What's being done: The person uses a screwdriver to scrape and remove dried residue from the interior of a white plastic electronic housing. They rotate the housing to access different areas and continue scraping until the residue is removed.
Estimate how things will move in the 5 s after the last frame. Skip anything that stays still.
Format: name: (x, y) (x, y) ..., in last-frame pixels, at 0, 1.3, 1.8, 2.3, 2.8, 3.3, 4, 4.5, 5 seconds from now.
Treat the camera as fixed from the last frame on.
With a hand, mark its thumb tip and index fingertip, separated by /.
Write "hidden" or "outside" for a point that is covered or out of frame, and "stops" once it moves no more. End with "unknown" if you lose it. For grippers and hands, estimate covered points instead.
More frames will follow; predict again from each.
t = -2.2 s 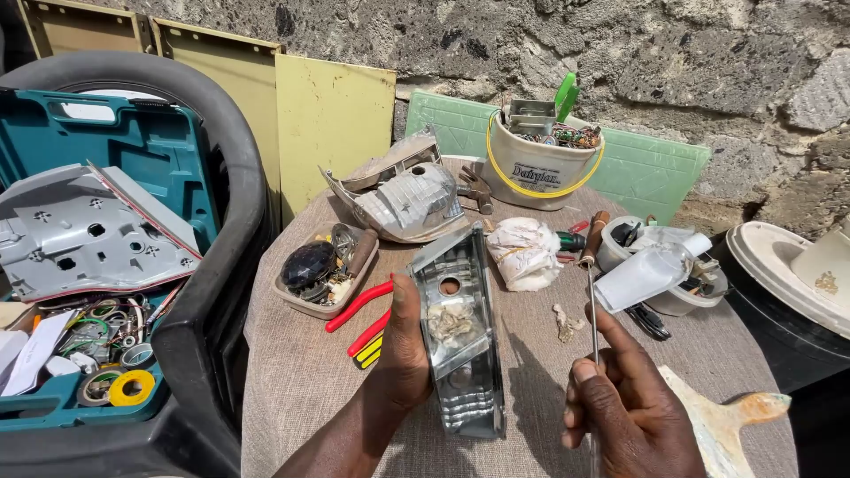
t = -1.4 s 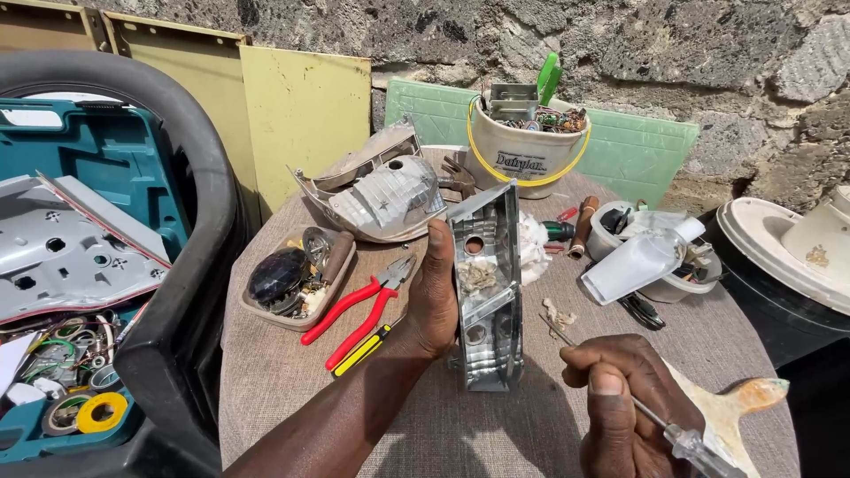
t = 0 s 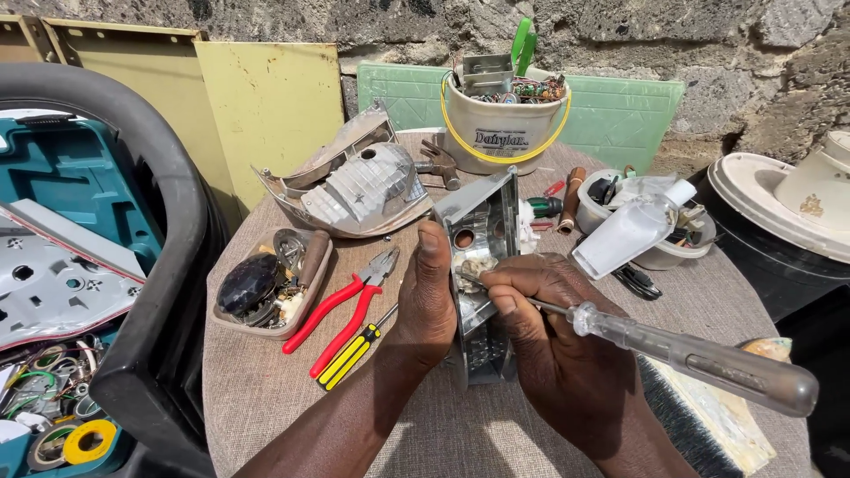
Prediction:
grey plastic lamp housing with chrome interior: (481, 279) (470, 281) (462, 281) (466, 292) (472, 290) (475, 299) (480, 305) (476, 306) (470, 298)
long screwdriver with clear handle: (598, 324) (626, 316) (537, 385) (526, 409) (551, 359) (585, 385) (566, 404) (607, 408) (546, 413)
dirty wad of cotton: (474, 270) (472, 263) (453, 283) (457, 292) (471, 267) (469, 278) (475, 277) (470, 298) (459, 307)
left hand: (426, 233)/(458, 201) (407, 232)/(449, 221) (398, 229)/(446, 226) (399, 222)/(439, 219) (417, 226)/(450, 215) (417, 243)/(451, 241) (425, 252)/(464, 218) (409, 242)/(481, 212) (404, 237)/(470, 244)
right hand: (506, 293)/(489, 280) (531, 285)/(519, 270) (479, 339)/(465, 317) (476, 364)/(461, 337) (500, 318)/(484, 301) (515, 332)/(507, 315) (505, 344)/(507, 338) (526, 355)/(523, 348) (493, 368)/(490, 385)

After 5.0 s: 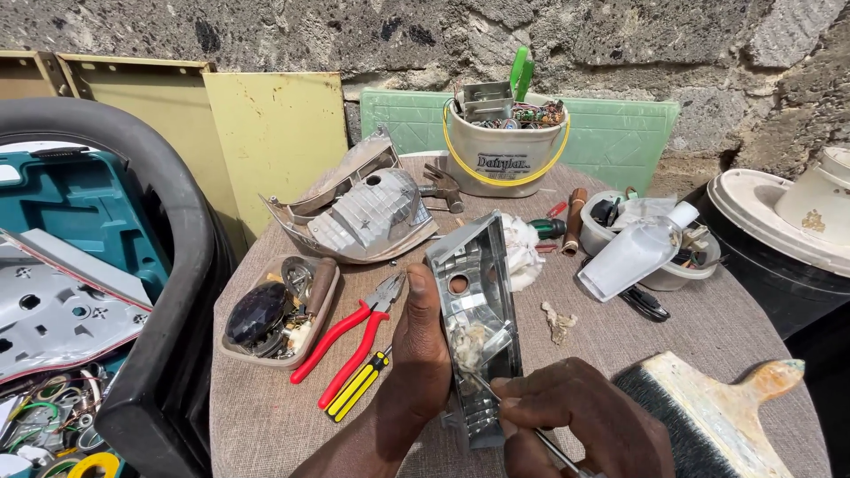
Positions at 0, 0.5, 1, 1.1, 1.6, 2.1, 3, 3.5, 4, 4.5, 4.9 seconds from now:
long screwdriver with clear handle: (558, 451) (586, 461) (596, 452) (538, 467) (563, 459) (553, 448) (641, 394) (603, 431) (569, 443) (578, 442) (625, 475)
dirty wad of cotton: (467, 340) (495, 328) (494, 328) (473, 345) (484, 333) (481, 323) (487, 324) (487, 326) (477, 327) (486, 326) (474, 333)
left hand: (413, 270)/(477, 276) (434, 287)/(454, 262) (431, 289)/(457, 260) (417, 285)/(453, 262) (425, 285)/(461, 256) (428, 288)/(473, 262) (453, 307)/(435, 260) (466, 300)/(468, 239) (420, 286)/(488, 262) (406, 294)/(461, 262) (405, 282)/(466, 240)
right hand: (504, 404)/(501, 422) (524, 395)/(520, 375) (536, 384)/(533, 380) (502, 420)/(489, 428) (502, 398)/(507, 398) (492, 386)/(494, 385) (546, 348)/(551, 342) (518, 372)/(519, 364) (496, 388)/(495, 381) (511, 385)/(506, 377) (530, 405)/(536, 404)

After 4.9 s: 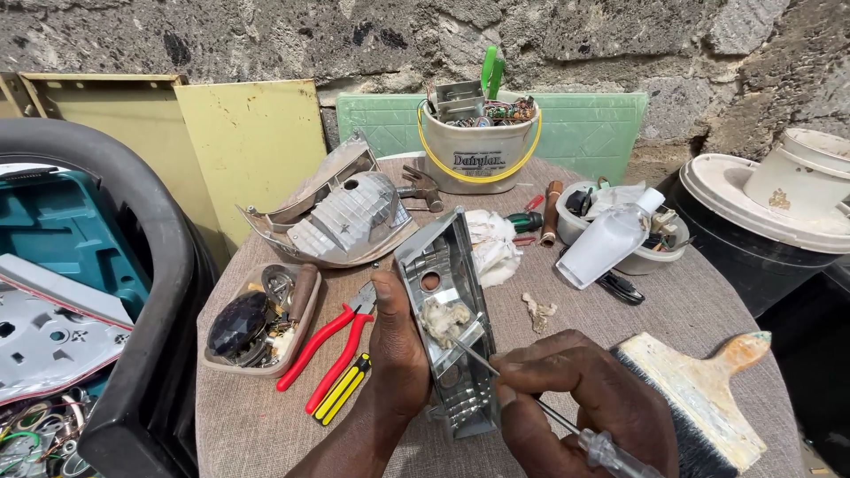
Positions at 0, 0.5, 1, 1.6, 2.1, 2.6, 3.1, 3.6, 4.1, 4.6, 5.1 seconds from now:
long screwdriver with clear handle: (588, 441) (553, 420) (537, 434) (520, 434) (502, 398) (510, 387) (494, 416) (485, 406) (524, 381) (560, 406) (537, 374)
dirty wad of cotton: (444, 320) (455, 314) (450, 318) (446, 308) (442, 295) (443, 284) (431, 293) (444, 305) (436, 288) (442, 326) (433, 319)
left hand: (376, 276)/(437, 232) (387, 281)/(451, 240) (389, 290)/(447, 256) (373, 288)/(471, 240) (380, 283)/(454, 247) (385, 290)/(454, 251) (368, 282)/(452, 240) (365, 284)/(450, 254) (367, 283)/(463, 265) (369, 276)/(445, 273) (362, 266)/(432, 259)
right hand: (501, 384)/(505, 382) (485, 366)/(483, 361) (476, 379)/(477, 371) (466, 374)/(467, 366) (450, 353)/(442, 337) (461, 328)/(451, 314) (446, 363)/(436, 346) (447, 366)/(433, 352) (472, 342)/(455, 337) (498, 367)/(484, 359) (531, 392)/(540, 387)

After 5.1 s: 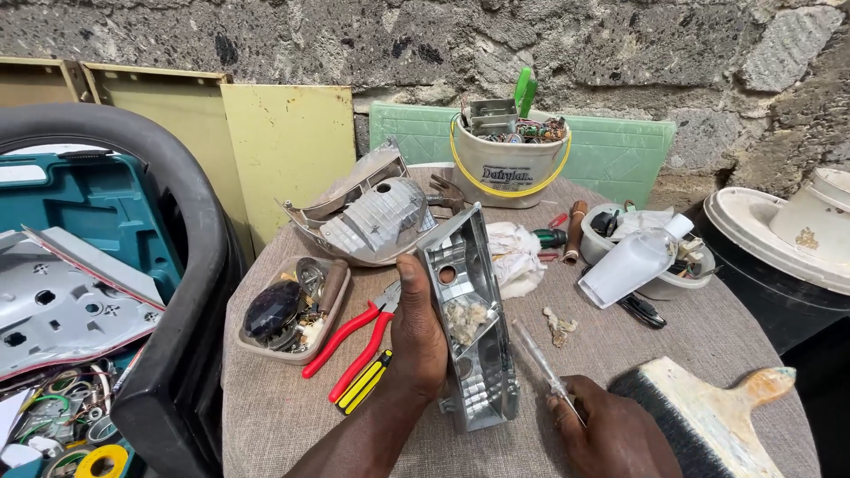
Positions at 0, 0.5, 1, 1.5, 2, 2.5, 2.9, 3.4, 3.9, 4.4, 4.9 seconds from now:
grey plastic lamp housing with chrome interior: (471, 319) (471, 316) (484, 327) (490, 329) (502, 339) (493, 365) (483, 378) (480, 376) (481, 373) (480, 379) (479, 368)
long screwdriver with clear handle: (556, 386) hidden hidden hidden hidden hidden hidden (586, 383) stops
dirty wad of cotton: (465, 320) hidden hidden hidden (523, 328) (519, 332) (508, 346) (512, 382) (502, 444) (499, 373) (470, 437)
left hand: (404, 263)/(466, 263) (422, 275)/(464, 247) (448, 282)/(484, 251) (448, 285)/(468, 248) (488, 288)/(491, 248) (507, 290)/(489, 278) (489, 286)/(468, 268) (479, 278)/(457, 266) (475, 277)/(453, 262) (479, 280)/(453, 267) (482, 280)/(455, 270)
right hand: (551, 403)/(560, 399) (498, 383)/(461, 323) (496, 352)/(481, 335) (519, 375)/(500, 368) (541, 342)/(529, 326) (529, 358)/(521, 332) (513, 367)/(502, 347) (522, 393)/(513, 376) (515, 450)/(503, 433) (509, 380)/(503, 369) (480, 453)/(461, 437)

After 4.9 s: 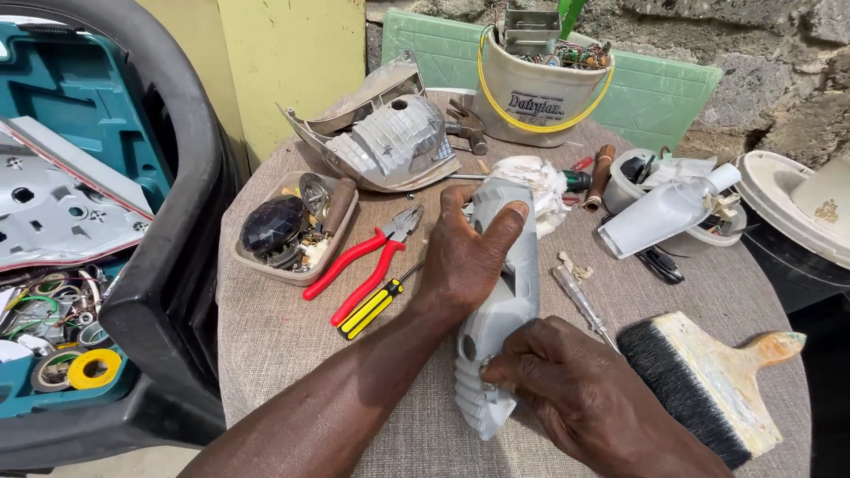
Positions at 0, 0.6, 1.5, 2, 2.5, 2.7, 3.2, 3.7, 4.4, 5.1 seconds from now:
grey plastic lamp housing with chrome interior: (499, 305) (502, 303) (507, 326) (510, 348) (505, 355) (500, 358) (562, 375) (594, 385) (554, 359) (558, 358)
dirty wad of cotton: (487, 373) (466, 347) (536, 254) (560, 264) (550, 287) (553, 284) (599, 276) (690, 425) (625, 326) (604, 304)
left hand: (518, 209)/(482, 199) (520, 211)/(487, 201) (539, 206)/(505, 205) (532, 233)/(528, 252) (527, 259)/(520, 274) (546, 261)/(521, 273) (557, 275)/(522, 258) (537, 358)/(554, 293) (521, 369)/(527, 356) (535, 405)/(543, 368)
right hand: (500, 390)/(481, 372) (480, 359)/(475, 344) (548, 252)/(540, 247) (567, 275)/(568, 258) (560, 297)/(553, 283) (559, 294)/(552, 286) (610, 279)/(601, 268) (698, 434)/(687, 409) (639, 339)/(633, 320) (613, 313)/(608, 302)

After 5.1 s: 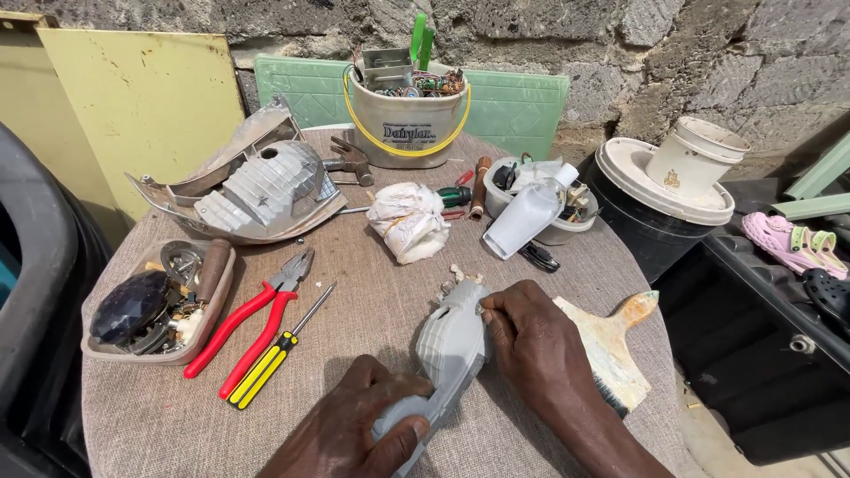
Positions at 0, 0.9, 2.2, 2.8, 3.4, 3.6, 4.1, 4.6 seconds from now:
grey plastic lamp housing with chrome interior: (438, 372) (438, 379) (435, 390) (439, 401) (445, 398) (447, 399) (449, 394) (444, 390)
dirty wad of cotton: (481, 309) (475, 292) hidden (460, 418) (494, 341) (503, 321) (523, 331) (525, 358)
left hand: (420, 423)/(430, 384) (418, 424)/(433, 389) (397, 404)/(433, 413) (408, 416)/(426, 430) (415, 421)/(416, 451) (417, 416)/(440, 424) (417, 405)/(433, 425) (407, 405)/(437, 388)
right hand: (489, 316)/(485, 307) (484, 297)/(481, 284) (433, 466)/(413, 452) (471, 419)/(457, 408) (450, 451)/(439, 433) (512, 319)/(506, 309) (533, 330)/(525, 320) (546, 365)/(534, 339)

